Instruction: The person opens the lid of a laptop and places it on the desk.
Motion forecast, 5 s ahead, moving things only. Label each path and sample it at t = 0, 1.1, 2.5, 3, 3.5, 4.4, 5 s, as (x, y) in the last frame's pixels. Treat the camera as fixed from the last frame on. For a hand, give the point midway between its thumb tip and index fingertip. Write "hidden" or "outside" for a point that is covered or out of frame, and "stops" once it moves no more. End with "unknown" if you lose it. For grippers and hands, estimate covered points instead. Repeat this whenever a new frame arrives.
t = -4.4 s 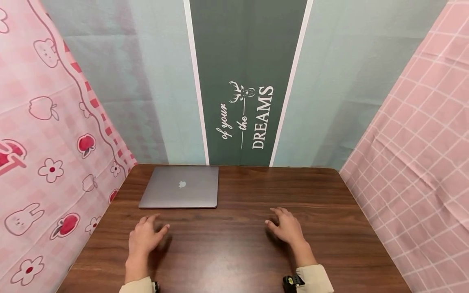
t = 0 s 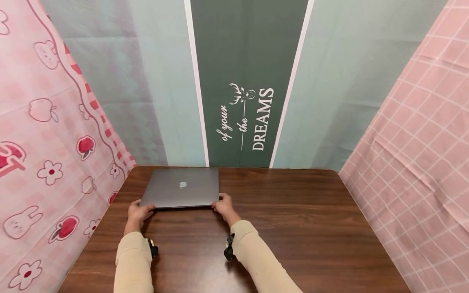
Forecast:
gray Apple laptop: (182, 187) (179, 188) (195, 196) (208, 200) (224, 201) (243, 209) (241, 211)
left hand: (148, 206) (142, 207) (156, 221) (169, 224) (185, 225) (207, 226) (207, 228)
right hand: (218, 200) (220, 202) (244, 213) (257, 219) (276, 224) (294, 231) (291, 231)

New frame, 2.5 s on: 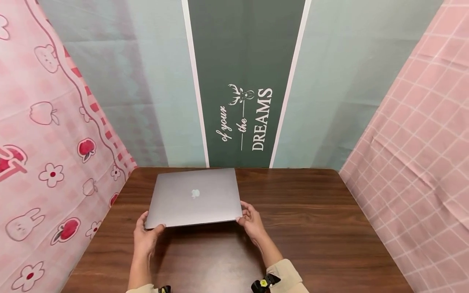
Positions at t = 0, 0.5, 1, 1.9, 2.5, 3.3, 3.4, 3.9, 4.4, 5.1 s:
gray Apple laptop: (195, 197) (208, 200) (223, 201) (242, 209) (241, 211) (241, 213) stops
left hand: (156, 222) (169, 225) (185, 225) (207, 227) (207, 228) (209, 232) (209, 232) (208, 235) (207, 236) (205, 238)
right hand: (243, 214) (257, 219) (276, 224) (294, 231) (291, 231) (287, 235) (287, 236) (288, 238) stops

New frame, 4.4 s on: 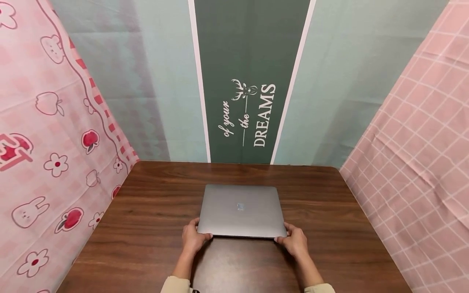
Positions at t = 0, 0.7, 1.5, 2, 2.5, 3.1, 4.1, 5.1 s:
right hand: (287, 235) (287, 236) (266, 226) (250, 232) (244, 233) (242, 231) (242, 229) (243, 212)

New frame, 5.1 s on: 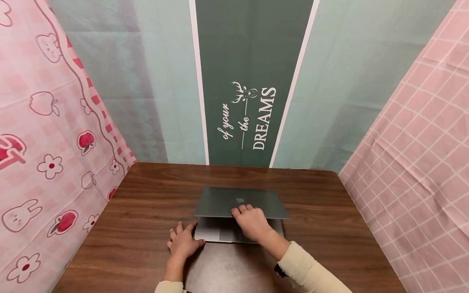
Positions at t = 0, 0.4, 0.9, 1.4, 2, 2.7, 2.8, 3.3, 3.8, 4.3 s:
gray Apple laptop: (240, 212) (240, 212) (240, 212) (240, 212) (241, 207) (242, 203) (242, 202) (242, 199) (242, 196) (242, 195)
right hand: (242, 216) (243, 208) (246, 199) (248, 187) (247, 175) (246, 165) (246, 164) (246, 157) (246, 151) (247, 150)

